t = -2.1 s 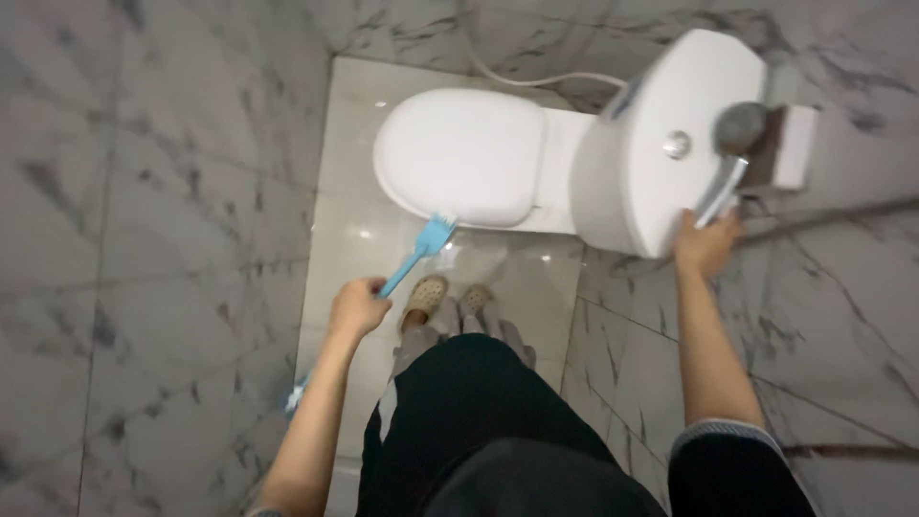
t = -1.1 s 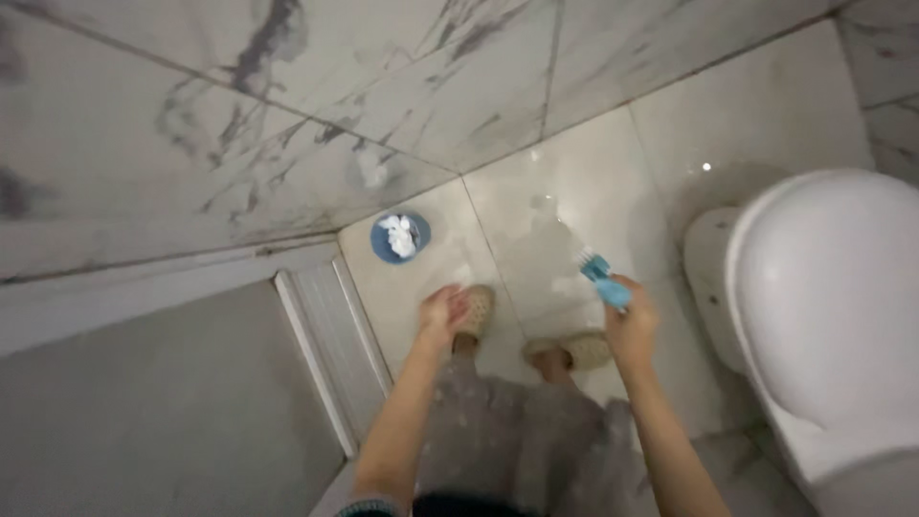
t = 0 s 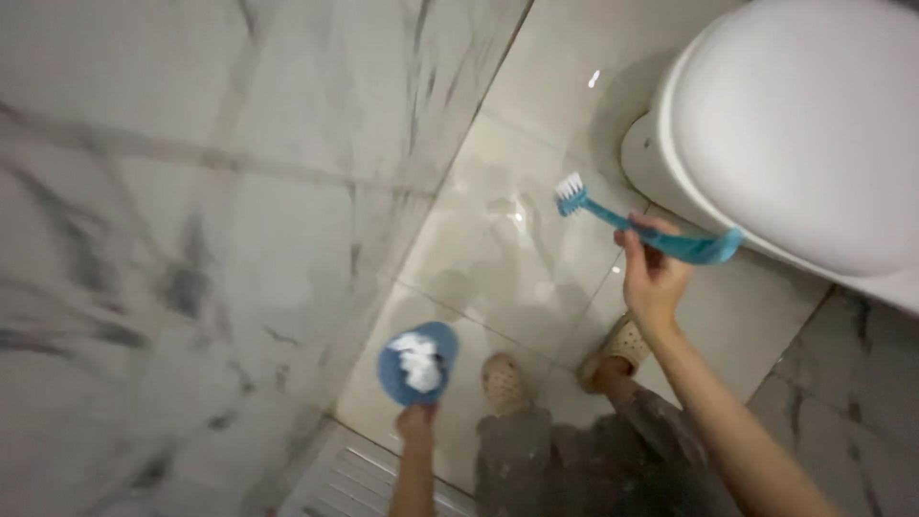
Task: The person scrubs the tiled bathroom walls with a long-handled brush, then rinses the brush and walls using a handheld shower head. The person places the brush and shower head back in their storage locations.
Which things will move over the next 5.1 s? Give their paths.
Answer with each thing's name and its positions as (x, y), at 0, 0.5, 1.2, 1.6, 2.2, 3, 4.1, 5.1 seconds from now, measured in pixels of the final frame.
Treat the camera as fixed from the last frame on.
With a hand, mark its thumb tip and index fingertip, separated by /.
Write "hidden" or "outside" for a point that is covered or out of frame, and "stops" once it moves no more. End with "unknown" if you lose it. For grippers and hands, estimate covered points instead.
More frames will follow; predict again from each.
blue long-handled scrub brush: (642, 234) (635, 125) (537, 97) (549, 128) (511, 129) (511, 129) (511, 129) hidden
small blue waste bin with tissues: (416, 363) (474, 274) (481, 150) (442, 152) (420, 143) (420, 143) (420, 143) hidden
left hand: (417, 387)/(422, 387) (472, 312)/(473, 311) (474, 188)/(475, 192) (447, 189)/(443, 192) (457, 245)/(454, 248) (537, 305)/(534, 299) outside/(910, 371) outside
right hand: (628, 232)/(635, 218) (632, 130)/(631, 125) (536, 108)/(548, 103) (531, 134)/(541, 149) (526, 170)/(556, 137) (804, 367)/(804, 341) outside outside

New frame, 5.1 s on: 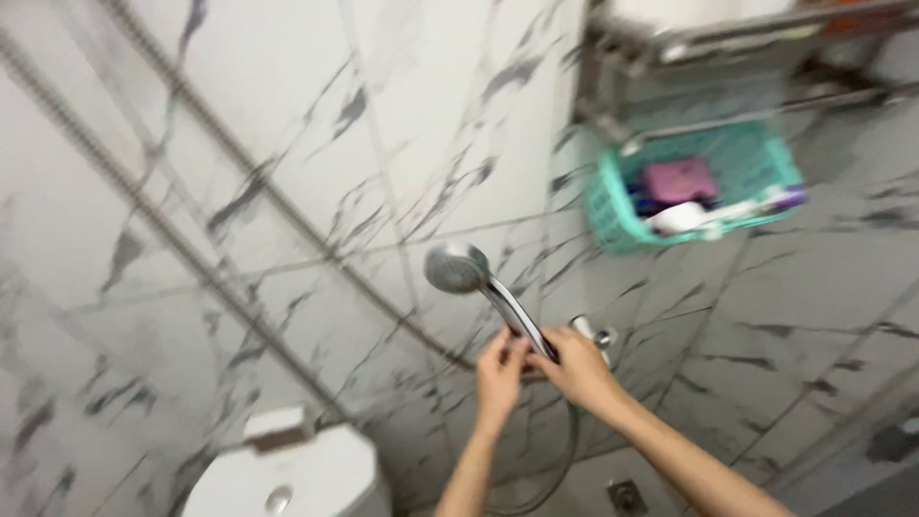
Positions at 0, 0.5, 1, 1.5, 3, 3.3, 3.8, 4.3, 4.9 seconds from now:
chrome handheld shower head with hose: (494, 292) outside outside outside hidden hidden hidden hidden hidden
left hand: (523, 342)/(519, 323) outside outside outside (531, 374)/(551, 351) (552, 462)/(527, 448) (540, 464)/(513, 438) (541, 515)/(503, 471) outside/(490, 508)
right hand: (532, 359)/(532, 332) outside outside outside (597, 390)/(585, 370) (592, 435)/(593, 438) (583, 497)/(575, 442) (588, 509)/(580, 442) outside/(569, 486)

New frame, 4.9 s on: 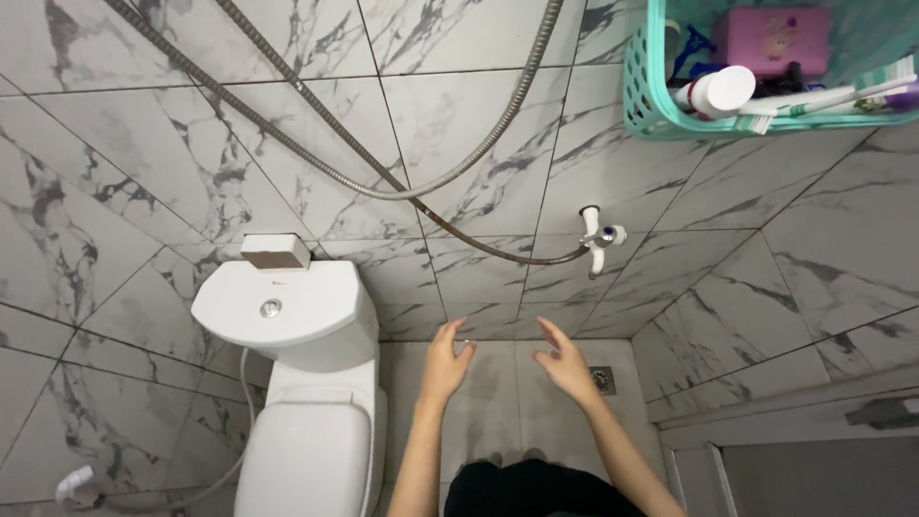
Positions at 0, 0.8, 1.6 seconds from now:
left hand: (473, 342)/(464, 316) (494, 468)/(484, 449) (408, 369)/(404, 347)
right hand: (534, 355)/(541, 318) (542, 448)/(560, 449) (683, 426)/(664, 397)

